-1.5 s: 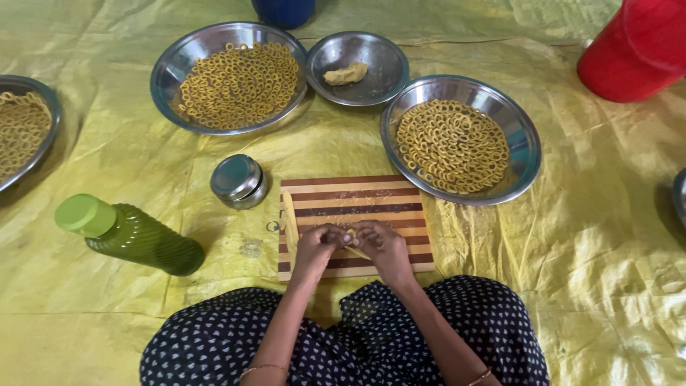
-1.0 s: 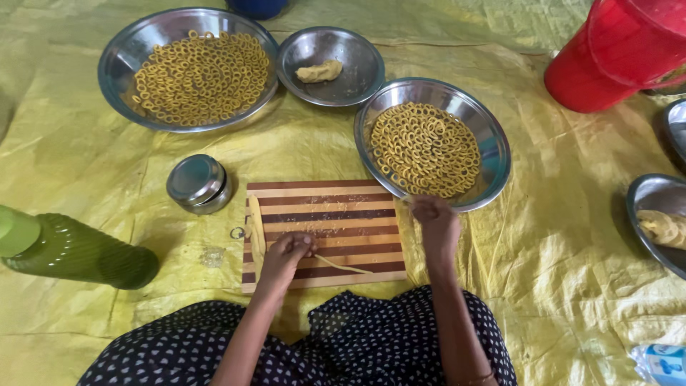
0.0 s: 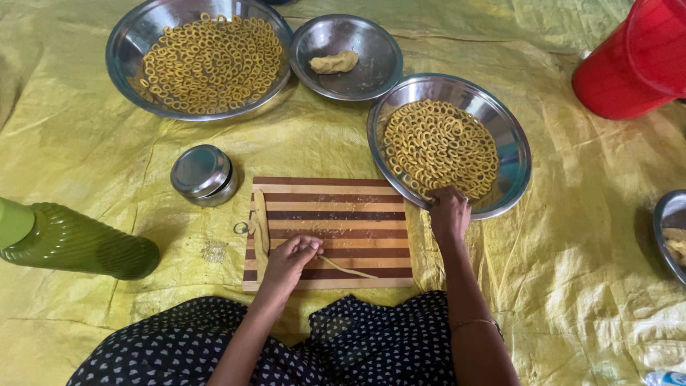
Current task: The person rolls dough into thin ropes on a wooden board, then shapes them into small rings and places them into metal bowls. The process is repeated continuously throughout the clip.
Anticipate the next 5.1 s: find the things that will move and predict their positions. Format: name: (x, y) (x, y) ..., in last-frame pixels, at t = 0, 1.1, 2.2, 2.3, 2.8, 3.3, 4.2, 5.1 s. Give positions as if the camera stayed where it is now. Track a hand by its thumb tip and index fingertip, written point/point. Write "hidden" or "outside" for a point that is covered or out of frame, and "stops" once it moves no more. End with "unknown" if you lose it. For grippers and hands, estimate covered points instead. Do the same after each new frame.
thin dough rope: (345, 269) (331, 278) (341, 258) (339, 255) (334, 258) (337, 250) hidden hidden
left hand: (315, 245)/(320, 246) (327, 262)/(327, 253) (331, 269)/(329, 272) (335, 261)/(331, 267) (324, 249)/(327, 247) (334, 258)/(335, 252) (319, 241)/(325, 242) (324, 241)/(330, 247)
right hand: (437, 197)/(429, 192) (342, 277)/(345, 275) (352, 260)/(351, 248) (355, 255)/(354, 246) (342, 260)/(342, 244) (345, 255)/(344, 245) (353, 250)/(344, 248) (335, 259)/(338, 259)

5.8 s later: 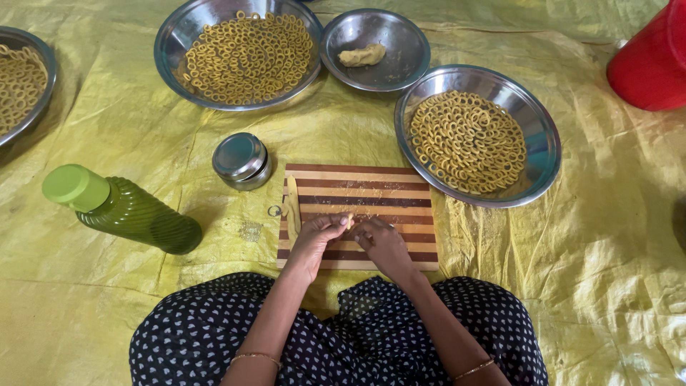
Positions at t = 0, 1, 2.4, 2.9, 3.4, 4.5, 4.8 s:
small dough ring: (349, 221) (355, 226) (357, 228) (357, 228) (352, 224) (400, 191) (458, 180)
right hand: (357, 237)/(359, 237) (377, 224)/(361, 222) (365, 228)/(361, 220) (364, 227)/(360, 217) (361, 229)/(360, 218) (414, 196)/(409, 189) (458, 182)/(462, 172)

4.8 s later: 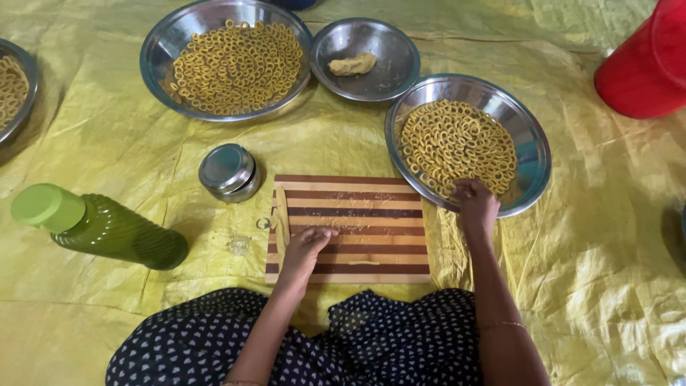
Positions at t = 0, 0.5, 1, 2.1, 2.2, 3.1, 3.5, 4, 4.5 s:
left hand: (331, 230)/(336, 234) (330, 235)/(335, 241) (332, 235)/(338, 240) (342, 255)/(347, 254) (353, 261)/(358, 261) (326, 259)/(333, 259) (342, 290)/(336, 278) (340, 294)/(336, 289) (332, 262)/(331, 266)
right hand: (455, 191)/(459, 182) (444, 188)/(440, 184) (435, 185)/(435, 183) (454, 260)/(450, 248) (446, 265)/(442, 254) (337, 276)/(353, 258) (346, 202)/(365, 179) (350, 173)/(372, 153) (336, 236)/(358, 212)

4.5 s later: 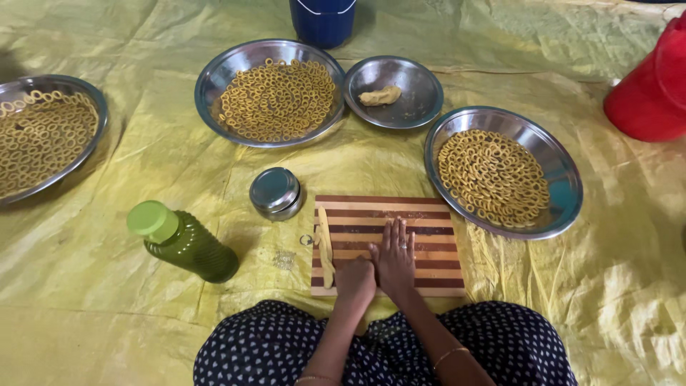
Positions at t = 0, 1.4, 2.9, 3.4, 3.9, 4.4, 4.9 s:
thin dough rope: hidden (411, 230) (378, 261) (381, 249) stops
left hand: (368, 269)/(366, 273) (370, 253)/(372, 242) (373, 257)/(374, 247) (373, 260)/(381, 257) (373, 258)/(373, 254) (373, 254)/(376, 247) (373, 252)/(381, 246)
right hand: (372, 244)/(391, 221) (370, 186)/(379, 167) (390, 260)/(389, 257) (401, 239)/(393, 236) (388, 252)/(383, 242) stops

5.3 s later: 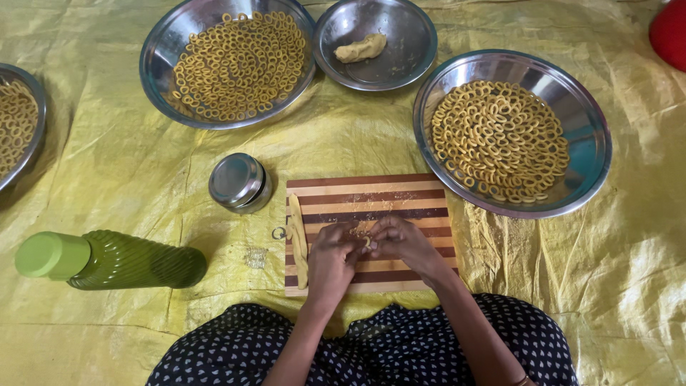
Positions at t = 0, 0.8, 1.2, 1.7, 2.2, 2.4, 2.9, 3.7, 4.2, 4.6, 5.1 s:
thin dough rope: (368, 241) (380, 230) (381, 243) (382, 243) (382, 243) (382, 244) (382, 243) (381, 243) stops
small dough ring: hidden (369, 245) (366, 247) (360, 245) (359, 242) (357, 240) (354, 237) (354, 238) (355, 238) (358, 244) (356, 237)
left hand: (361, 248)/(367, 243) (367, 250)/(371, 245) (366, 250)/(370, 250) (365, 254)/(362, 250) (360, 244)/(362, 250) (358, 236)/(363, 246) (356, 241)/(360, 242) (357, 246)/(359, 243) (357, 242)/(360, 241) (344, 235)/(353, 241) (342, 231)/(350, 236)
right hand: (373, 248)/(372, 235) (384, 234)/(380, 224) (377, 248)/(370, 241) (377, 248)/(369, 244) (381, 246)/(370, 243) (381, 248)/(370, 244) (379, 248)/(369, 245) (378, 249)/(368, 246) (382, 242)/(371, 236) (365, 241)/(355, 232) (363, 235)/(357, 229)

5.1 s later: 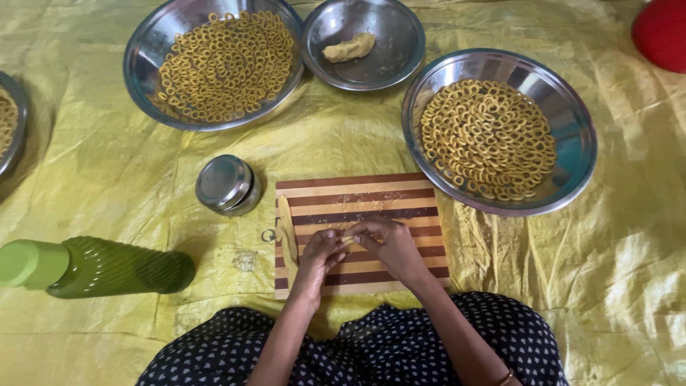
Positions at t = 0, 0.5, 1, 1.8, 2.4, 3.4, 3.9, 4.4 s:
left hand: (333, 233)/(341, 238) (330, 234)/(338, 237) (329, 233)/(339, 236) (332, 231)/(343, 236) (332, 231)/(342, 235) (300, 252)/(284, 238) (310, 248)/(297, 245) (294, 243)/(290, 235)
right hand: (354, 238)/(349, 231) (512, 187)/(512, 178) (478, 181)/(478, 178) (499, 193)/(496, 188) (509, 197)/(495, 190) (437, 245)/(430, 241) (415, 283)/(406, 279) (413, 286)/(407, 283)

